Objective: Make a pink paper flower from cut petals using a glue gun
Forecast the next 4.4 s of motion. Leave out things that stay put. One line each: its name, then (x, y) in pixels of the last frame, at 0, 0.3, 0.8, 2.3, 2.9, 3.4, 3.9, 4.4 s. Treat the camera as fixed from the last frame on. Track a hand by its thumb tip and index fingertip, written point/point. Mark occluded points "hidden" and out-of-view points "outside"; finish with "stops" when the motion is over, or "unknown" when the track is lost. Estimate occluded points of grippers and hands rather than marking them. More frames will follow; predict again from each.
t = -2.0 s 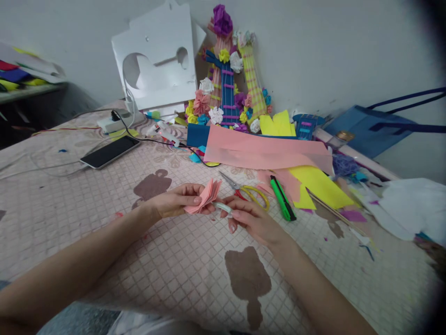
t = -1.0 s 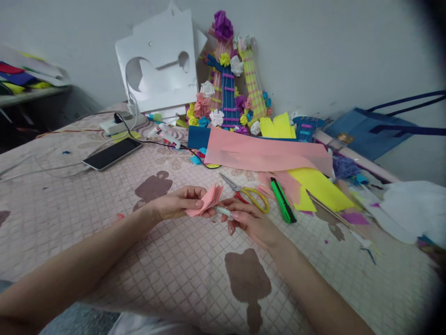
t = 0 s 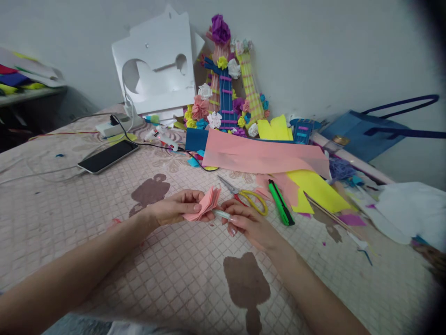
folded pink paper: (205, 204) (206, 207) (205, 200) (221, 243) (221, 244) (221, 249) (220, 245) (217, 240)
left hand: (203, 211)/(206, 209) (203, 213)/(206, 212) (205, 209)/(210, 206) (213, 240)/(211, 238) (213, 242)/(211, 238) (214, 245)/(212, 242) (212, 245)/(210, 240) (211, 242)/(209, 237)
right hand: (229, 219)/(224, 220) (227, 219)/(223, 224) (234, 209)/(231, 202) (230, 220)/(226, 212) (226, 221)/(224, 216) (223, 224)/(224, 222) (227, 223)/(225, 215) (226, 225)/(226, 217)

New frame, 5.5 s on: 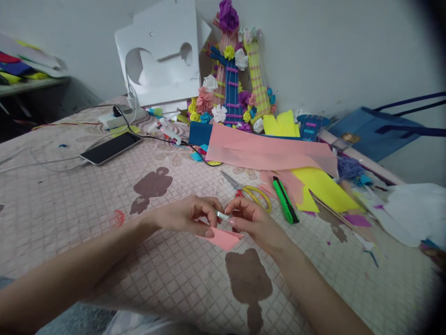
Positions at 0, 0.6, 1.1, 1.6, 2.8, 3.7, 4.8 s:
folded pink paper: (223, 239) (224, 235) (227, 240) (229, 240) (230, 235) (231, 237) (218, 204)
left hand: (214, 238)/(213, 234) (216, 233)/(214, 231) (218, 238)/(216, 236) (219, 238)/(217, 236) (220, 235)/(217, 233) (219, 236)/(218, 234) (217, 208)/(212, 211)
right hand: (228, 223)/(228, 213) (230, 219)/(228, 210) (228, 220)/(230, 214) (228, 219)/(230, 215) (229, 219)/(230, 211) (232, 216)/(232, 211) (244, 196)/(245, 199)

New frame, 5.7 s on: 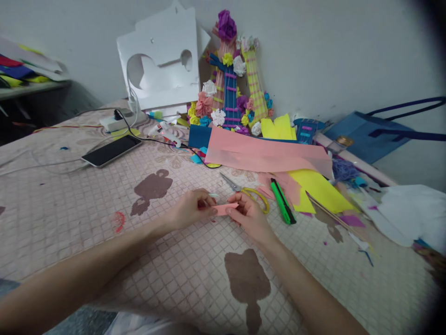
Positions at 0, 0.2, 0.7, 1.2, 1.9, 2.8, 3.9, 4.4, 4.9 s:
folded pink paper: (224, 209) (224, 207) (220, 201) (219, 205) (240, 195) hidden hidden hidden (224, 201)
small white tape roll: (215, 197) (215, 197) (215, 197) (215, 197) (215, 197) (215, 197) (233, 195) (228, 211) (227, 212)
red and yellow scissors: (241, 191) (241, 191) (241, 191) (241, 191) (259, 178) (247, 204) (236, 198) stops
left hand: (217, 210)/(214, 213) (220, 210)/(214, 212) (213, 203)/(208, 205) (210, 202)/(212, 204) (230, 193)/(228, 196) (235, 198)/(235, 182) (231, 204)/(228, 203) (232, 216)/(235, 219) (228, 217)/(235, 217)
right hand: (227, 209)/(229, 203) (228, 207)/(231, 202) (238, 203)/(241, 194) (246, 202)/(248, 194) (263, 191)/(268, 183) (252, 220)/(257, 216) (238, 201)/(232, 186) (236, 211)/(224, 203) (241, 211)/(227, 204)

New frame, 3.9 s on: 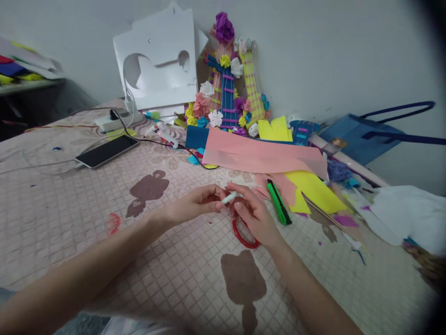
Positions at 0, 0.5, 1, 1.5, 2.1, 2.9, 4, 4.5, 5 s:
small white tape roll: (229, 197) (223, 213) (223, 214) (223, 215) (222, 218) (221, 218) (222, 218) (219, 221) (218, 222)
left hand: (227, 206)/(225, 204) (228, 217)/(232, 220) (224, 219)/(231, 219) (226, 218)/(231, 220) (223, 220)/(232, 217) (224, 225)/(231, 223) (225, 222)/(232, 222) (221, 226)/(229, 225) (220, 233)/(229, 228)
right hand: (234, 203)/(229, 187) (232, 212)/(221, 204) (237, 212)/(224, 205) (237, 215)/(223, 208) (240, 217)/(225, 209) (237, 217)/(224, 211) (235, 219)/(224, 212) stops

